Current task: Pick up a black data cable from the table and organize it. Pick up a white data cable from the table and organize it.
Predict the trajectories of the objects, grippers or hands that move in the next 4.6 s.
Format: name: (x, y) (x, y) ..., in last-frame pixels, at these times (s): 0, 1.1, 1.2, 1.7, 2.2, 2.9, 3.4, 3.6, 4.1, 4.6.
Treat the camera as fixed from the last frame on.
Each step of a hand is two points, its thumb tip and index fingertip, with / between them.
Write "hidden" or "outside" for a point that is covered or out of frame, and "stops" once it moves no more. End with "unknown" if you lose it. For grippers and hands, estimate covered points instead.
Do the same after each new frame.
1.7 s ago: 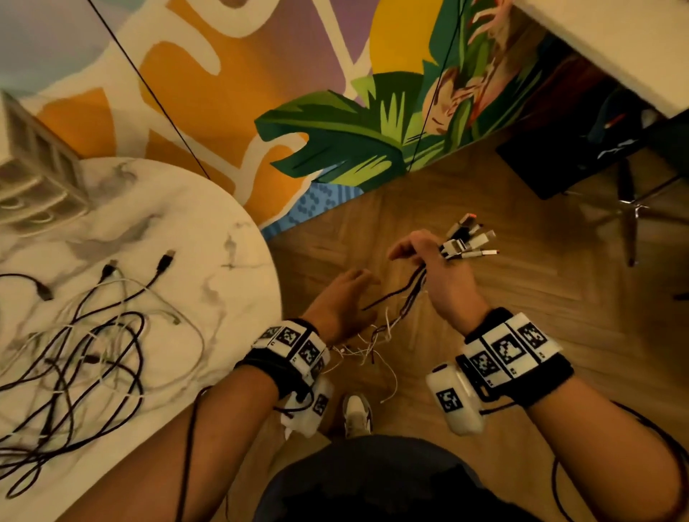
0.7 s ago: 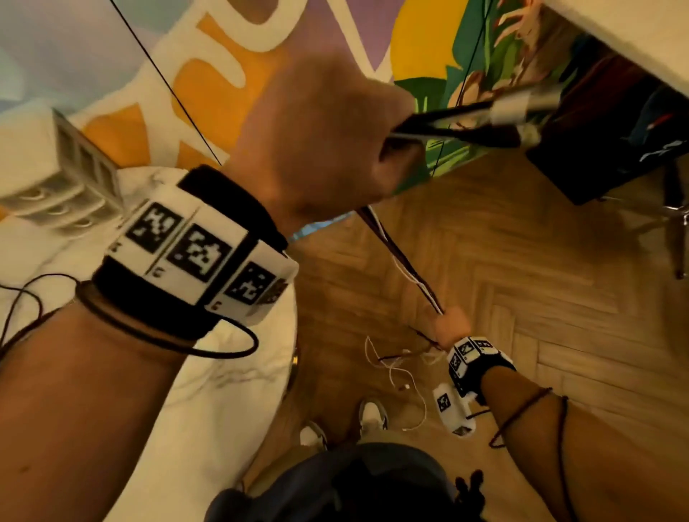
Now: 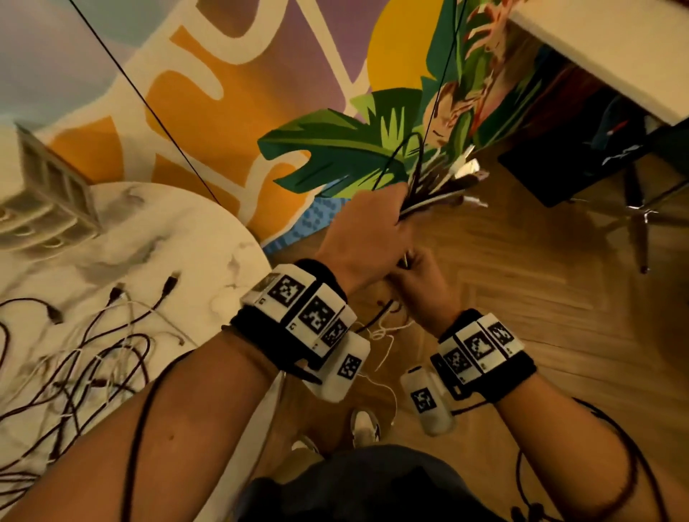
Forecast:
bundle of black and white cables: (418, 205) (361, 149) (369, 167) (381, 229) (324, 189) (391, 278) (342, 285) (330, 299) (308, 323) (272, 355)
left hand: (427, 208)/(410, 219) (362, 136)/(349, 132) (375, 157)/(365, 146) (375, 239)/(374, 228) (328, 187)/(329, 209) (398, 313)/(407, 281) (358, 270)/(343, 248) (346, 293)/(330, 285) (293, 317)/(284, 304) (181, 401)/(191, 390)
right hand: (371, 262)/(375, 274) (397, 304)/(403, 320) (385, 308)/(395, 322) (348, 280)/(340, 263) (394, 302)/(398, 318) (357, 284)/(337, 282) (296, 286)/(305, 294) unknown

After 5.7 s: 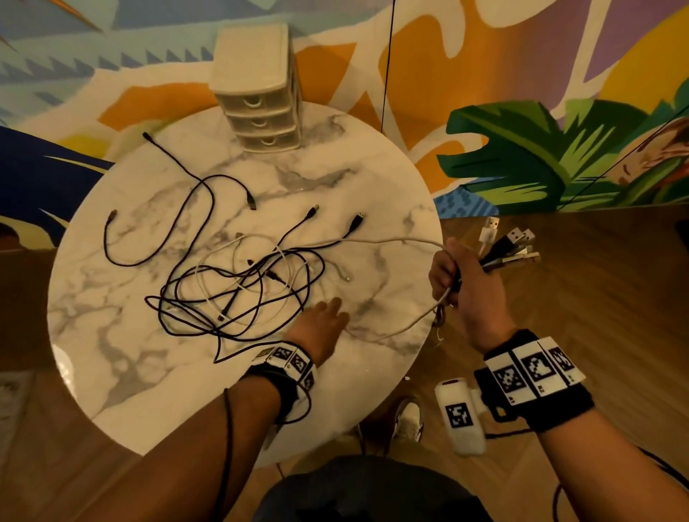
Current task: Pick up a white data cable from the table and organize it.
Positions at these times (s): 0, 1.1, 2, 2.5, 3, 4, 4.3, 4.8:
bundle of black and white cables: (479, 264) (498, 302) (478, 313) (535, 275) (481, 285) (466, 270) (519, 266) (552, 275)
white data cable: (388, 242) (385, 281) (346, 275) (383, 337) (341, 271) (388, 260) (397, 262) (428, 287)
left hand: (332, 333)/(342, 320) (403, 280)/(393, 321) (481, 284)/(482, 286) (356, 365)/(357, 350) (444, 281)/(463, 255) (407, 298)/(410, 288) (300, 280)/(300, 275) (342, 287)/(341, 299)
right hand: (449, 240)/(456, 271) (471, 278)/(456, 310) (442, 306)/(443, 317) (526, 241)/(514, 273) (452, 268)/(433, 288) (439, 255)/(413, 270) (498, 243)/(467, 254) (538, 246)/(514, 261)

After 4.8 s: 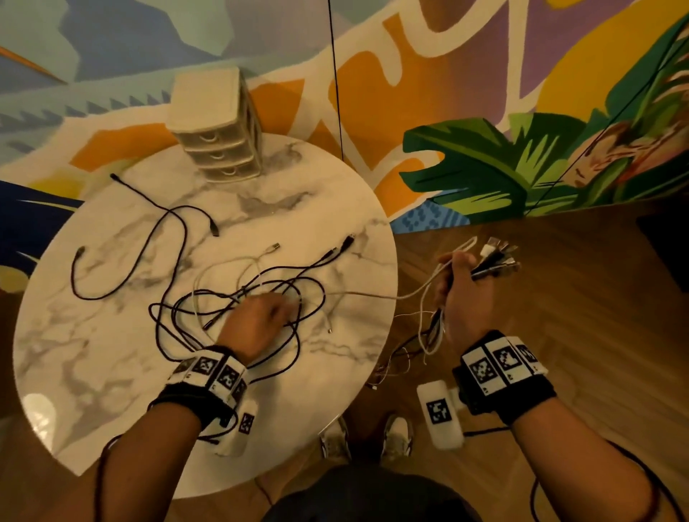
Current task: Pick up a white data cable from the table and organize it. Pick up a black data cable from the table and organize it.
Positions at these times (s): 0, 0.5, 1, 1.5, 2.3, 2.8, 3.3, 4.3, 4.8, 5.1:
bundle of black and white cables: (472, 274) (527, 306) (590, 323) (591, 270) (568, 280) (571, 283) (536, 223) (542, 287) (540, 286) (510, 298)
white data cable: (382, 296) (492, 288) (500, 355) hidden hidden hidden hidden hidden hidden hidden
left hand: (292, 302)/(293, 314) (495, 333)/(478, 312) (461, 343)/(455, 315) (579, 274)/(598, 286) (630, 267)/(568, 278) (561, 282)/(548, 284) (575, 228)/(557, 231) (556, 303)/(550, 298) (527, 321)/(533, 291) (575, 282)/(553, 257)
right hand: (459, 249)/(438, 264) (511, 281)/(486, 295) (583, 290)/(540, 298) (559, 277)/(531, 259) (514, 336)/(513, 345) (505, 300)/(511, 315) (468, 339)/(476, 354) (531, 320)/(506, 292) (509, 263)/(476, 273) (457, 301)/(459, 294)

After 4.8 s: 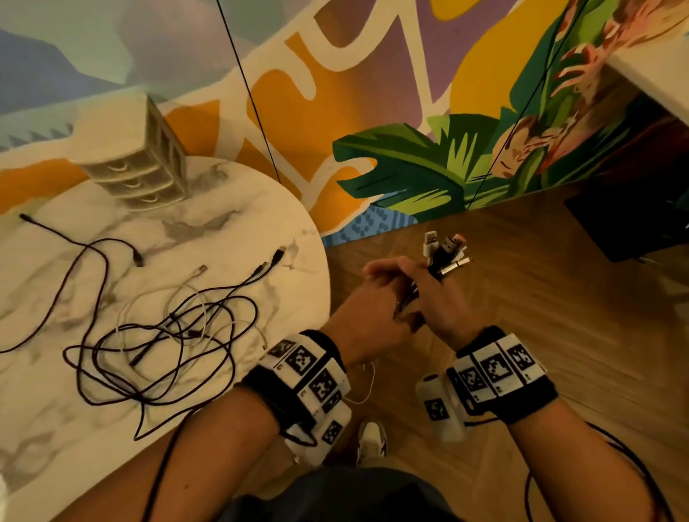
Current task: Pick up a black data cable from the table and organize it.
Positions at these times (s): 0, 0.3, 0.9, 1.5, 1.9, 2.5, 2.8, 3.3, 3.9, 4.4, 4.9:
bundle of black and white cables: (431, 274) (412, 289) (383, 312) (345, 307) (349, 322) (314, 311) (315, 308) (327, 283) (331, 276) (265, 282) (321, 243)
black data cable: (194, 336) (194, 336) (182, 309) (181, 316) (182, 327) (161, 316) (150, 316) (198, 320) (185, 296) (170, 299) (172, 277)
left hand: (422, 309)/(428, 280) (446, 267)/(432, 246) (262, 281)/(259, 269) (282, 309)/(275, 310) (290, 323)/(291, 318) (285, 290)/(287, 292) (289, 298)/(294, 292) (223, 329)/(231, 328) (148, 286)/(160, 301) (230, 321)/(234, 325) (128, 318)/(137, 327)
right hand: (401, 257)/(374, 270) (366, 299)/(370, 292) (366, 310)/(342, 315) (331, 304)/(306, 316) (333, 325)/(313, 337) (292, 304)/(287, 318) (290, 310)/(284, 312) (303, 264)/(305, 297) (309, 239)/(312, 280) (237, 279)/(220, 302) (303, 219)/(276, 240)

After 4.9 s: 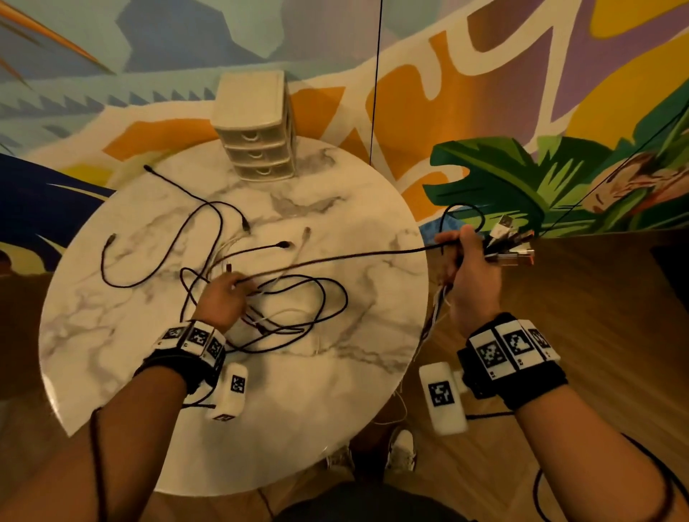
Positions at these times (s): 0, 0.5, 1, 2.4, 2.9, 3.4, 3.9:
bundle of black and white cables: (484, 253) (383, 274) (449, 266) outside outside (620, 313) (675, 271)
black data cable: (344, 257) (303, 284) (327, 249) hidden hidden hidden hidden
left hand: (250, 282)/(256, 293) (335, 289)/(334, 296) (263, 243)/(264, 247) outside outside (651, 311)/(605, 313) (686, 279)/(665, 283)
right hand: (467, 225)/(435, 240) (354, 261)/(325, 277) (422, 242)/(386, 255) outside/(680, 301) (552, 343)/(571, 370) (571, 331)/(575, 347) (569, 322)/(596, 351)

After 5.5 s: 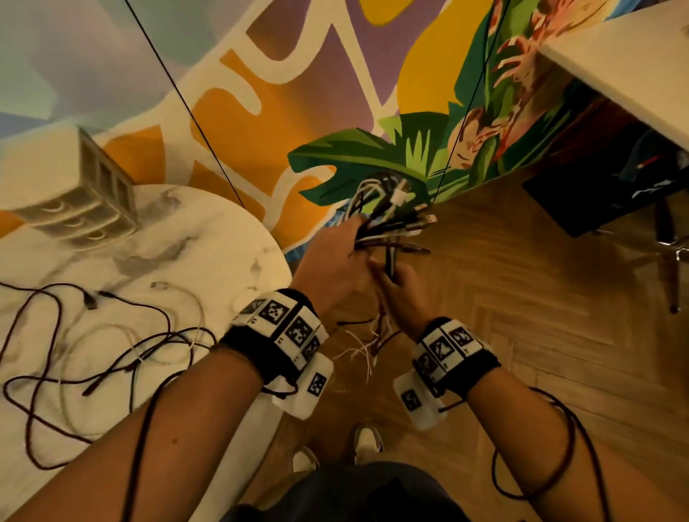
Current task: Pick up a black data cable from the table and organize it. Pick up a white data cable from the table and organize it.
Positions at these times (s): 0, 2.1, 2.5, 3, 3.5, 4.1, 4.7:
bundle of black and white cables: (382, 231) (321, 322) (312, 336) (269, 312) (247, 323) (294, 302) (240, 303)
white data cable: (124, 350) (124, 350) (113, 366) (120, 387) (66, 383) (126, 394) (58, 357)
left hand: (369, 236)/(373, 224) (294, 317)/(289, 293) (193, 359)/(185, 359) (217, 415)/(215, 420) (230, 303)/(237, 307) (234, 424)/(233, 432) (211, 324)/(216, 325)
right hand: (369, 262)/(375, 284) (291, 311)/(290, 335) (290, 340)/(264, 365) (249, 311)/(247, 331) (225, 338)/(224, 351) (274, 280)/(276, 312) (211, 298)/(206, 321)

